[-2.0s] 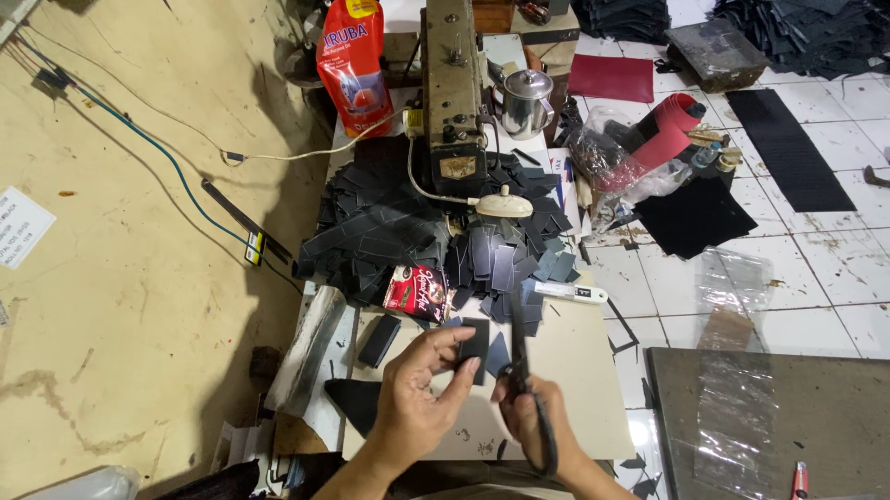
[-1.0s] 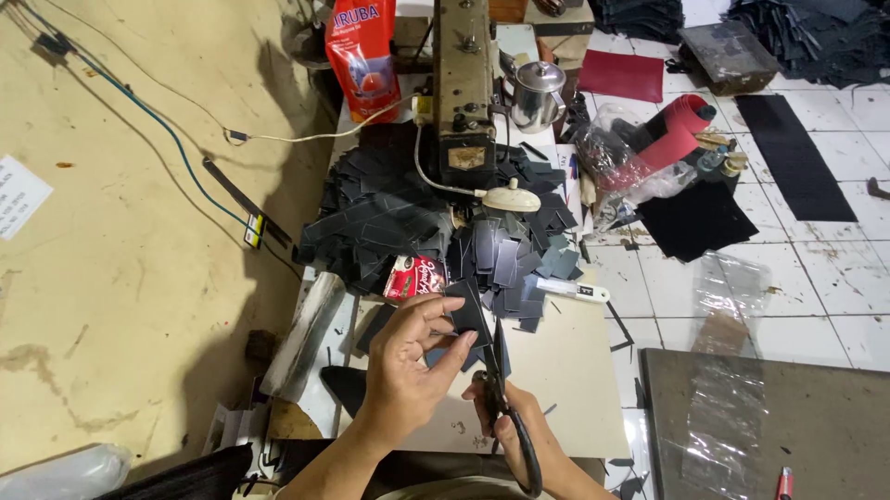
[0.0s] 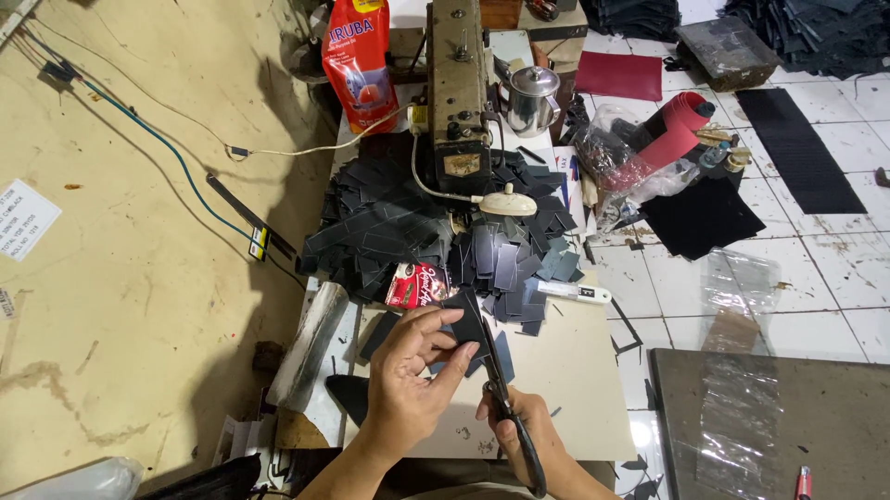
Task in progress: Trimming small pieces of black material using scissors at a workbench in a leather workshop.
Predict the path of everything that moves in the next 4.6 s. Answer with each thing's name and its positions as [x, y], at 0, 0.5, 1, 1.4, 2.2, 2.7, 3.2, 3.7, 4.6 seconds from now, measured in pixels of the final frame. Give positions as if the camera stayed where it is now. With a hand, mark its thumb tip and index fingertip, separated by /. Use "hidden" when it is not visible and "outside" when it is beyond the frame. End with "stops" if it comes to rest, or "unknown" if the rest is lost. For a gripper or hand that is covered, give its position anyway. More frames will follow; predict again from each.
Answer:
large black scissors: [501, 393] [501, 395] [506, 395] [506, 394] [562, 376] [582, 368] [586, 373] [586, 371] [539, 358]
small black rectangular piece: [467, 322] [468, 323] [478, 340] [479, 343] [492, 324] hidden hidden hidden hidden
pointed dark offcut: [505, 358] [505, 358] [505, 358] [505, 358] [505, 358] [499, 355] [494, 354] [501, 454] hidden
black marked square piece: hidden hidden hidden hidden hidden hidden [442, 333] [442, 333] [469, 360]
left hand: [473, 350]/[460, 316] [474, 352]/[461, 317] [481, 368]/[475, 334] [482, 369]/[475, 335] [494, 355]/[487, 320] [511, 365]/[478, 344] [493, 369]/[488, 336] [482, 441]/[482, 447] [425, 351]/[424, 315]
right hand: [506, 419]/[481, 422] [505, 420]/[487, 429] [511, 411]/[487, 416] [511, 414]/[491, 424] [575, 386]/[527, 404] [593, 374]/[546, 394] [596, 375]/[550, 393] [595, 376]/[550, 391] [500, 360]/[506, 390]

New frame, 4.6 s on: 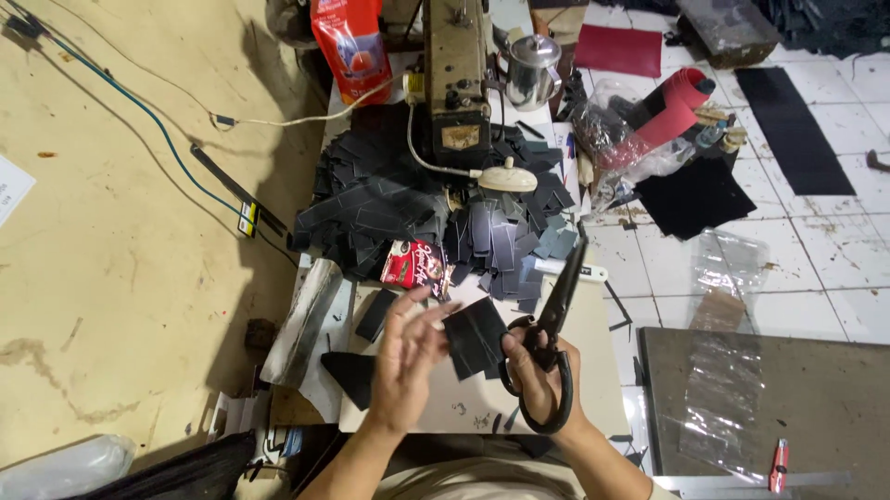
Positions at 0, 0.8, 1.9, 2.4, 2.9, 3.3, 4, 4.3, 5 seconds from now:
large black scissors: [545, 336] [506, 366] [506, 370] [511, 372] [512, 374] [515, 371] [546, 340] [537, 344] [500, 375]
black marked square piece: [474, 337] [454, 299] [459, 307] [466, 321] [471, 329] [476, 338] [488, 338] [469, 297] [478, 297]
left hand: [430, 329]/[428, 292] [476, 320]/[465, 291] [482, 329]/[472, 299] [488, 346]/[479, 314] [490, 353]/[483, 319] [493, 358]/[486, 330] [473, 347]/[446, 276] [454, 317]/[446, 303] [470, 321]/[459, 292]
right hand: [505, 338]/[511, 368] [517, 387]/[469, 379] [512, 396]/[485, 397] [518, 394]/[490, 400] [518, 393]/[493, 402] [524, 391]/[493, 393] [506, 348]/[533, 373] [526, 340]/[503, 362] [503, 401]/[471, 389]

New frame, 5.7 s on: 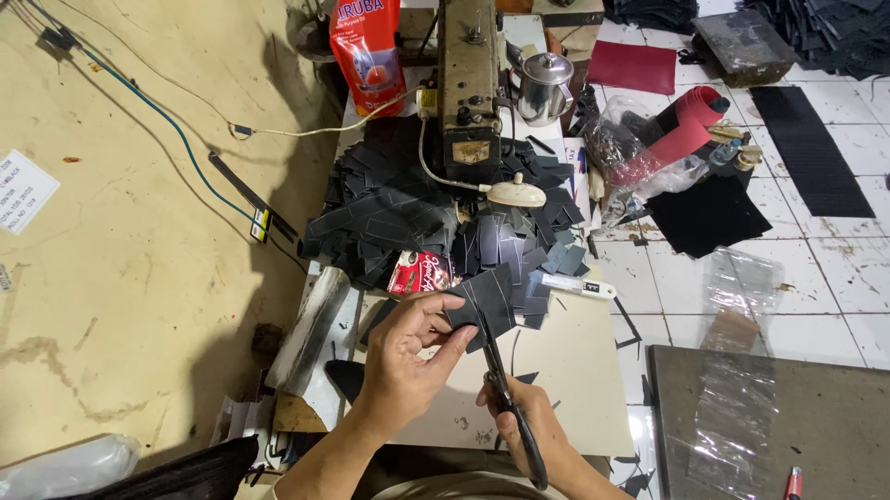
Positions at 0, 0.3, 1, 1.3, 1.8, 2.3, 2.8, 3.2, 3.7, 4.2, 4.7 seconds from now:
large black scissors: [499, 386] [500, 388] [505, 391] [507, 393] [507, 395] [581, 370] [579, 370] [568, 364] [555, 332] [534, 346] [492, 394]
black marked square piece: [478, 308] [476, 309] [487, 326] [488, 330] [486, 345] [500, 289] hidden hidden hidden hidden hidden
small black cut piece: hidden hidden hidden hidden hidden [469, 351] [460, 350] [474, 345] [479, 339] [471, 324] [453, 312]
left hand: [472, 334]/[461, 306] [472, 336]/[462, 307] [482, 359]/[477, 326] [484, 358]/[480, 328] [488, 370]/[486, 344] [504, 304]/[486, 260] [471, 361]/[456, 327] [457, 354]/[482, 346] [467, 358]/[451, 323] [476, 355]/[463, 330] [458, 336]/[448, 307]
right hand: [507, 411]/[481, 410] [506, 415]/[490, 422] [509, 412]/[489, 417] [512, 414]/[494, 425] [513, 415]/[493, 423] [601, 383]/[548, 397] [594, 373]/[543, 395] [554, 358]/[529, 377] [509, 341]/[520, 375] [489, 353]/[500, 381] [499, 423]/[461, 412]

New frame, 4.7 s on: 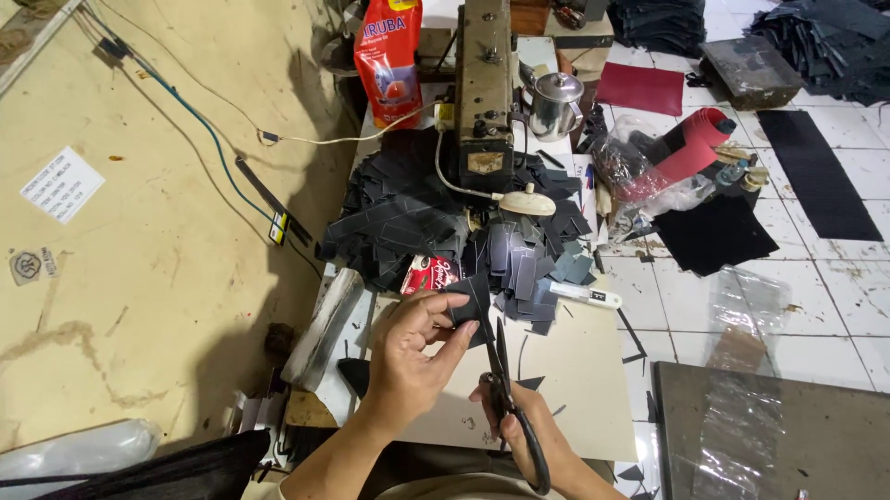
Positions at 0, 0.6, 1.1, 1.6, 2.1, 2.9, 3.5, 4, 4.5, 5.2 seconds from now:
large black scissors: [502, 389] [503, 381] [502, 381] [504, 384] [509, 386] [514, 390] [516, 391] [543, 370] [524, 376] [513, 390]
small black cut piece: [469, 307] [475, 308] [474, 306] [477, 310] [483, 318] [490, 332] [494, 345] [484, 374] [477, 320] [480, 319]
left hand: [473, 329]/[464, 301] [480, 330]/[475, 305] [479, 328]/[474, 304] [484, 332]/[477, 308] [489, 338]/[483, 315] [498, 355]/[495, 330] [502, 366]/[502, 343] [494, 382]/[487, 360] [476, 335]/[475, 316] [483, 343]/[475, 316]
right hand: [510, 414]/[472, 407] [504, 408]/[476, 397] [507, 400]/[480, 402] [507, 406]/[489, 418] [512, 405]/[492, 416] [520, 408]/[498, 417] [523, 409]/[503, 420] [507, 378]/[527, 402] [528, 386]/[488, 397] [520, 413]/[481, 397]

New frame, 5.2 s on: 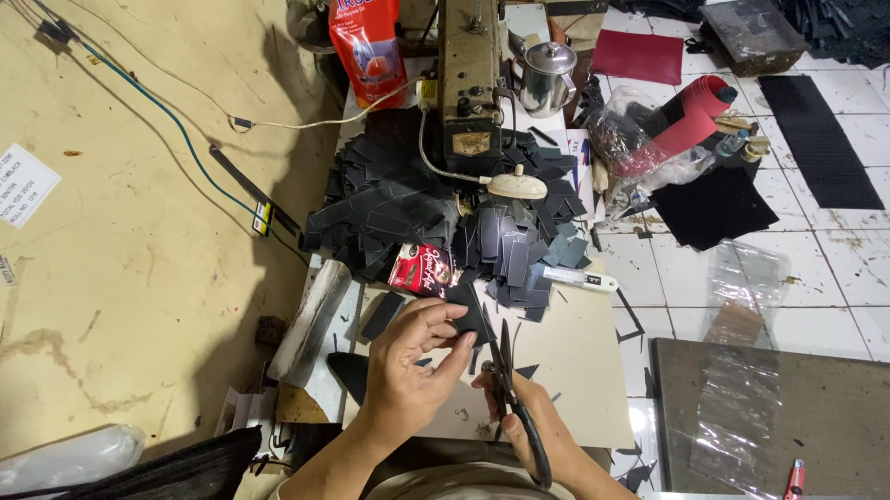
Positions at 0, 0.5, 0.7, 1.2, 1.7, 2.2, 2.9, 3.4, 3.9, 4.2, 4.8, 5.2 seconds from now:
large black scissors: [505, 386] [502, 384] [501, 383] [503, 385] [507, 386] [505, 386] [508, 387] [602, 358] [615, 366] [609, 361] [604, 362] [613, 359]
small black cut piece: [467, 314] [470, 317] [469, 316] [470, 321] [477, 332] [480, 336] [482, 349] [482, 294] hidden hidden hidden hidden
black offcut strip: [526, 371] [526, 371] [526, 371] [526, 371] [526, 371] [526, 371] [526, 371] [526, 371] [523, 389] hidden hidden hidden
left hand: [470, 340]/[461, 312] [475, 345]/[467, 319] [476, 346]/[468, 320] [476, 350]/[467, 321] [480, 361]/[477, 333] [479, 362]/[478, 337] [484, 376]/[482, 348] [482, 320]/[464, 288] [513, 407]/[536, 373] [477, 447]/[485, 423] [379, 229]/[381, 206] [383, 219]/[360, 194]
right hand: [511, 413]/[472, 391] [511, 408]/[473, 401] [511, 409]/[478, 408] [508, 412]/[488, 420] [514, 406]/[488, 414] [511, 408]/[491, 416] [515, 409]/[495, 419] [626, 370]/[562, 381] [633, 381]/[574, 385] [626, 379]/[568, 382] [622, 372]/[567, 383] [625, 369]/[572, 381]

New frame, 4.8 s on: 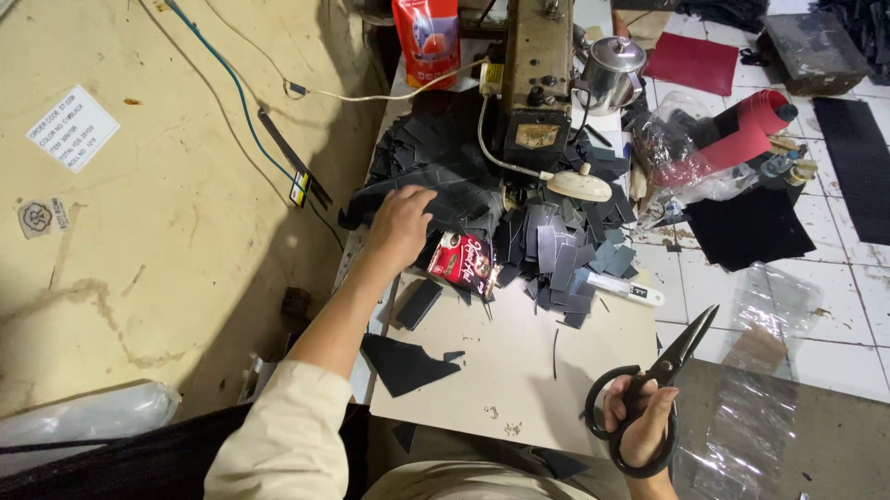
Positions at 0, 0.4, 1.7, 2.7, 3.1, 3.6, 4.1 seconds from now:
large black scissors: [654, 381] [663, 378] [602, 335] [572, 394] [557, 405] [525, 401] [525, 394]
large black marked sheet: [423, 199] [422, 197] [512, 336] [499, 316] [509, 309] [525, 322] [527, 320]
left hand: [428, 215]/[432, 191] [429, 205]/[410, 177] [480, 367]/[476, 325] [470, 309]/[471, 305] [479, 303]/[473, 303] [495, 321]/[489, 318] [497, 323]/[490, 318]
right hand: [676, 395]/[609, 397] [678, 391]/[612, 394] [562, 339]/[592, 356] [590, 413]/[528, 407] [572, 431]/[516, 411] [538, 436]/[492, 410] [538, 428]/[492, 403]

